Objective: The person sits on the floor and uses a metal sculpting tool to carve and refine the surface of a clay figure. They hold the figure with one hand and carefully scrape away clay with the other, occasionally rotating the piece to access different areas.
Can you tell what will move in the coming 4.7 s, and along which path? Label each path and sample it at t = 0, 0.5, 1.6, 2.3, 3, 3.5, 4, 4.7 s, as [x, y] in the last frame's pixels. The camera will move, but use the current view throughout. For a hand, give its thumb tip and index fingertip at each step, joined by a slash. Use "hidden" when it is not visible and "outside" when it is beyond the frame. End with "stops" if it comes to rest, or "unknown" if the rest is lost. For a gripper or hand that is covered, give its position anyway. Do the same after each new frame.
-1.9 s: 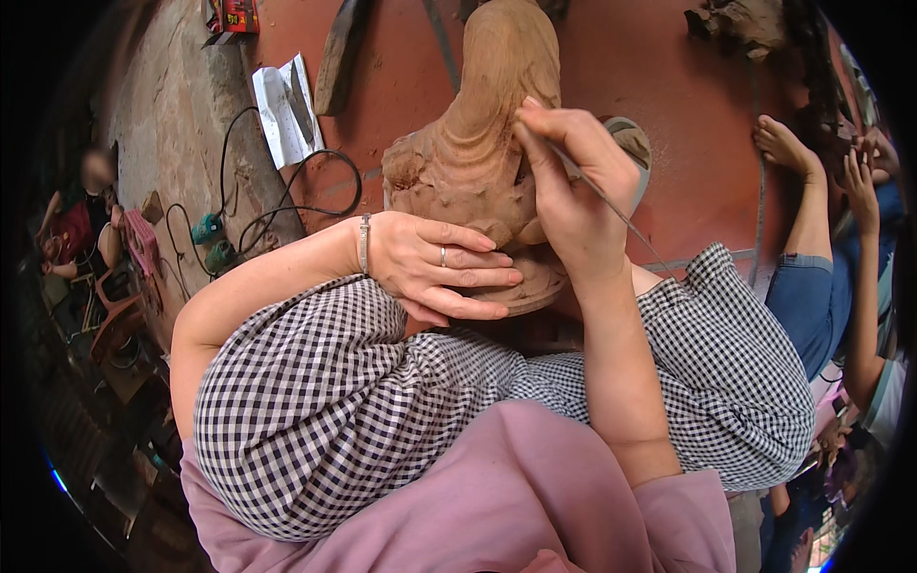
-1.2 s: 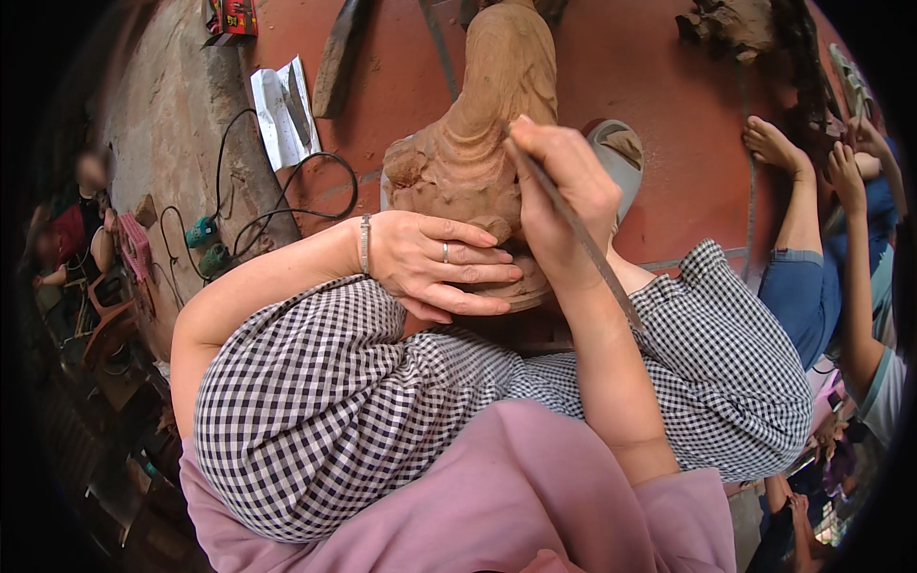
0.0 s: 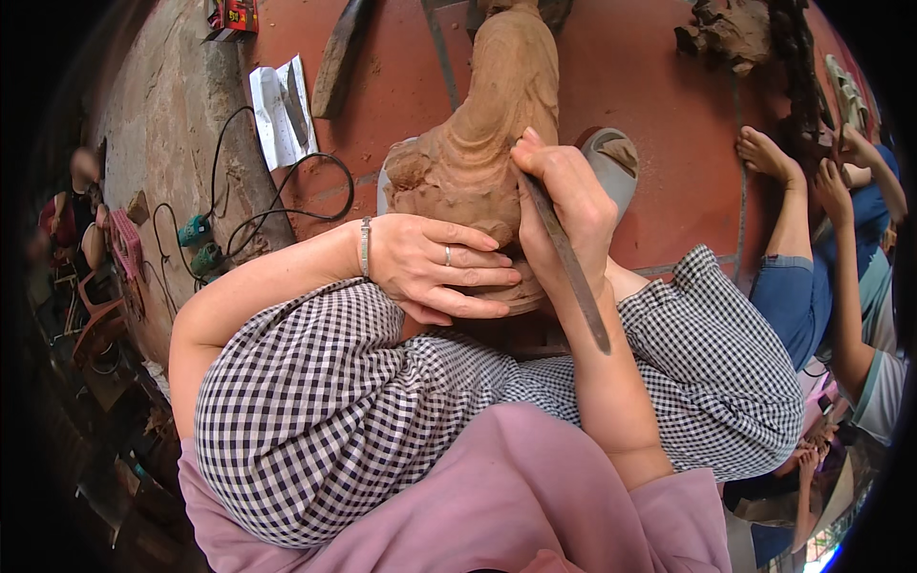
brown carved figure: [487, 146] [486, 146] [490, 147] [495, 145] [496, 141] [490, 138] stops
flat metal sculpting tool: [565, 255] [567, 224] [624, 213] [625, 195] [607, 206] [607, 189] [599, 188] [621, 177]
left hand: [455, 323]/[497, 306] [452, 315]/[500, 307] [459, 314]/[508, 309] [463, 314]/[508, 308] [465, 314]/[511, 309] [478, 309]/[525, 298] [491, 308]/[532, 298] [494, 309]/[531, 300]
right hand: [523, 163]/[522, 151] [519, 175]/[521, 163] [539, 162]/[545, 158] [536, 159]/[538, 155] [511, 171]/[520, 168] [513, 167]/[523, 166] [508, 158]/[520, 162] [523, 166]/[532, 162]

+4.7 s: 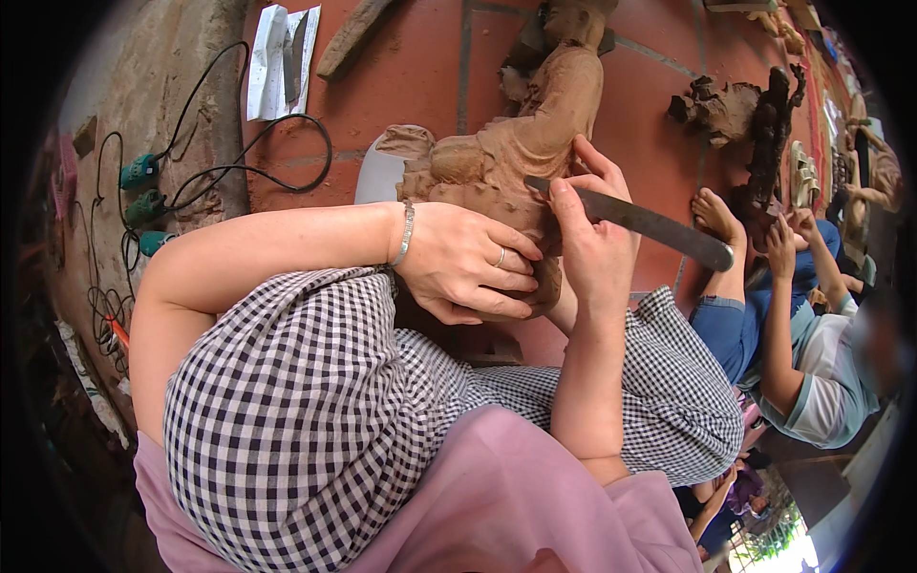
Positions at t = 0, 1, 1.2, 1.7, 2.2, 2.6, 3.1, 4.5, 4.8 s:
brown carved figure: [516, 146] [516, 161] [493, 169] [502, 176] [492, 184] [499, 176] [519, 154] [511, 147] [513, 148]
flat metal sculpting tool: [630, 216] [605, 40] [587, 91] [496, 69] [512, 89] [504, 65] [409, 100] [609, 244] [611, 245]
left hand: [479, 314]/[521, 310] [465, 321]/[524, 309] [459, 327]/[523, 309] [471, 334]/[525, 325] [461, 331]/[525, 323] [461, 331]/[526, 322] [462, 325]/[525, 320] [459, 331]/[525, 323] [458, 333]/[523, 322]
right hand: [548, 185]/[551, 184] [519, 101]/[520, 88] [543, 174]/[540, 159] [515, 162]/[501, 148] [523, 168]/[508, 151] [512, 162]/[502, 146] [489, 173]/[475, 141] [537, 204]/[539, 191] [540, 204]/[544, 196]

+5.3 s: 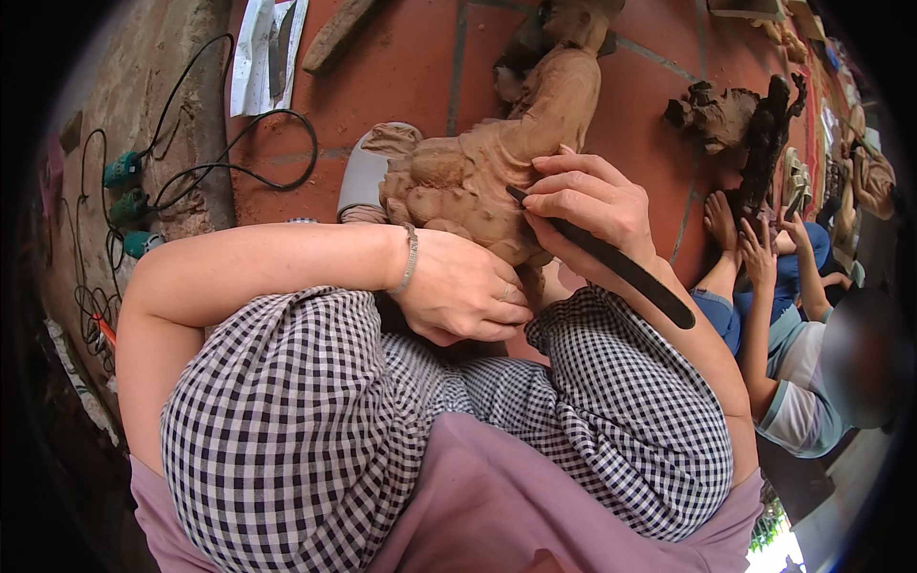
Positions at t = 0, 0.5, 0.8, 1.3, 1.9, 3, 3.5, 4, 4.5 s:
brown carved figure: [504, 152] [509, 158] [506, 159] [502, 163] hidden [486, 187] [484, 191] [488, 188] [480, 190]
flat metal sculpting tool: [605, 255] [640, 245] [626, 221] [631, 197] [626, 186] [534, 105] [509, 103] [527, 91] [490, 91]
right hand: [548, 213]/[549, 207] [564, 208]/[569, 198] [538, 212]/[542, 191] [538, 198]/[545, 191] [537, 197]/[545, 193] [531, 175]/[513, 160] [514, 162]/[490, 149] [516, 181]/[502, 164] [507, 178]/[495, 156]

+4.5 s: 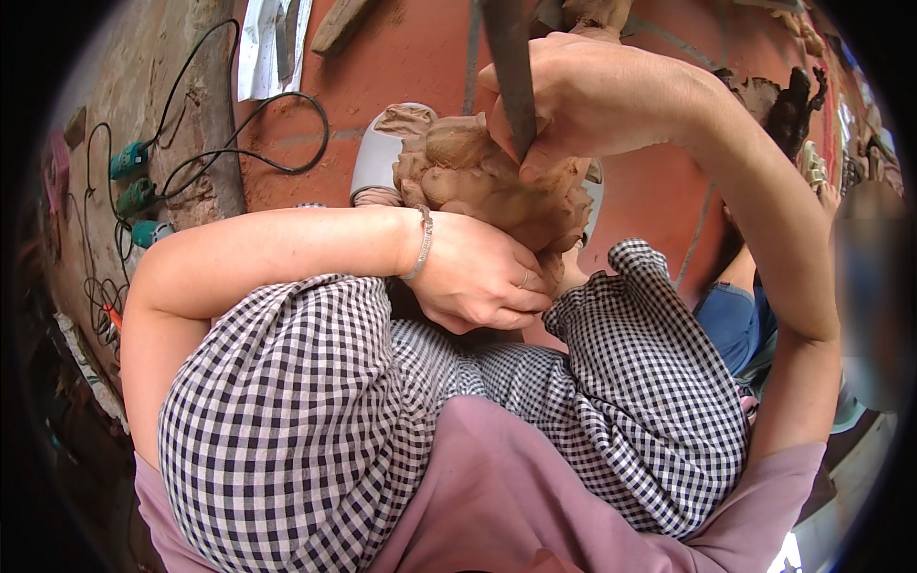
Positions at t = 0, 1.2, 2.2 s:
brown carved figure: [499, 172] [589, 52] [589, 52]
flat metal sculpting tool: [512, 69] [674, 118] [687, 195]
right hand: [528, 160]/[516, 137] [572, 100]/[569, 90] [584, 161]/[582, 151]

